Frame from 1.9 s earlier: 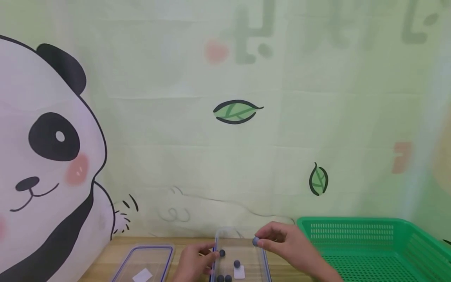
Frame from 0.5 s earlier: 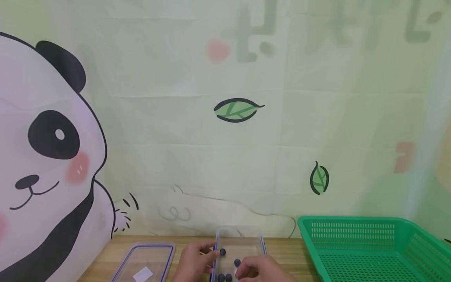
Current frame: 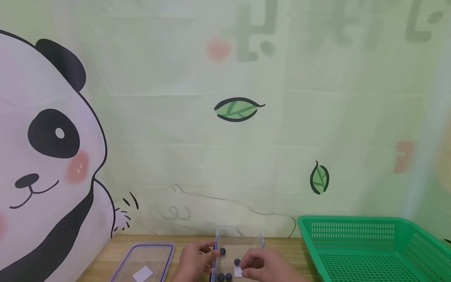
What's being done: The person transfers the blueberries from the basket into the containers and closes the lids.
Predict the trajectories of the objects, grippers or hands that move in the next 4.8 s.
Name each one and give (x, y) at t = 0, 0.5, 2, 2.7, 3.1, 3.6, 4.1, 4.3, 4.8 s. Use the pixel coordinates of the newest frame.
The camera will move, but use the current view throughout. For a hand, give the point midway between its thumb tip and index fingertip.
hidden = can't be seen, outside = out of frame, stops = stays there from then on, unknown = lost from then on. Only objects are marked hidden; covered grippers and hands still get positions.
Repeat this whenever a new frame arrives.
right hand: (238, 258) (257, 234) (321, 238) (321, 252) (318, 259) (317, 262) (317, 264) (316, 260) (314, 220)

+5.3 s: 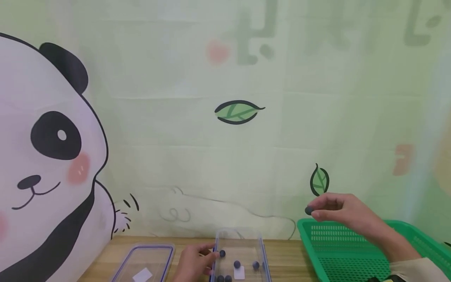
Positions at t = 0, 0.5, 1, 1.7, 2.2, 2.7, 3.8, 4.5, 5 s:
blueberry: (309, 210) (278, 224) (255, 243) (242, 269) (242, 274) hidden hidden hidden hidden
left hand: (216, 241) (216, 241) (216, 241) (216, 241) (216, 241) (216, 240) (177, 227) (131, 245) unknown
right hand: (302, 205) (272, 217) (250, 236) (240, 257) (240, 261) (240, 260) (197, 246) (169, 261) (170, 267)

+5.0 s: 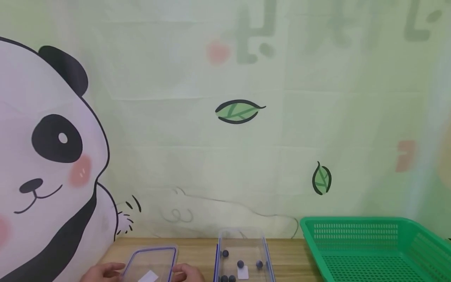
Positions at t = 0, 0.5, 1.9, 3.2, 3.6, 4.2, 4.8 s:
clear plastic lid with blue rim: (148, 275) (150, 276) (199, 242) (240, 228) (241, 218) (243, 223) (242, 241)
right hand: (173, 268) (173, 268) (224, 226) (261, 217) (262, 215) (263, 209) (260, 224)

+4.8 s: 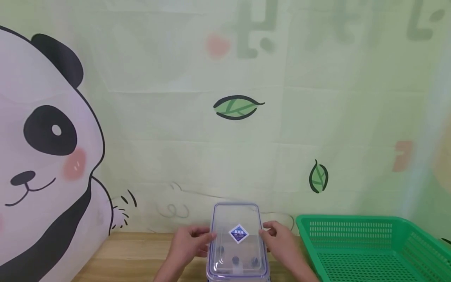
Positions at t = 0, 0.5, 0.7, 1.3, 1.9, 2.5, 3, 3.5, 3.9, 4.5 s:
clear plastic lid with blue rim: (238, 239) (239, 250) stops
left hand: (212, 225) (215, 239) stops
right hand: (256, 221) (256, 234) (256, 237) (256, 239) (258, 243) (257, 238) stops

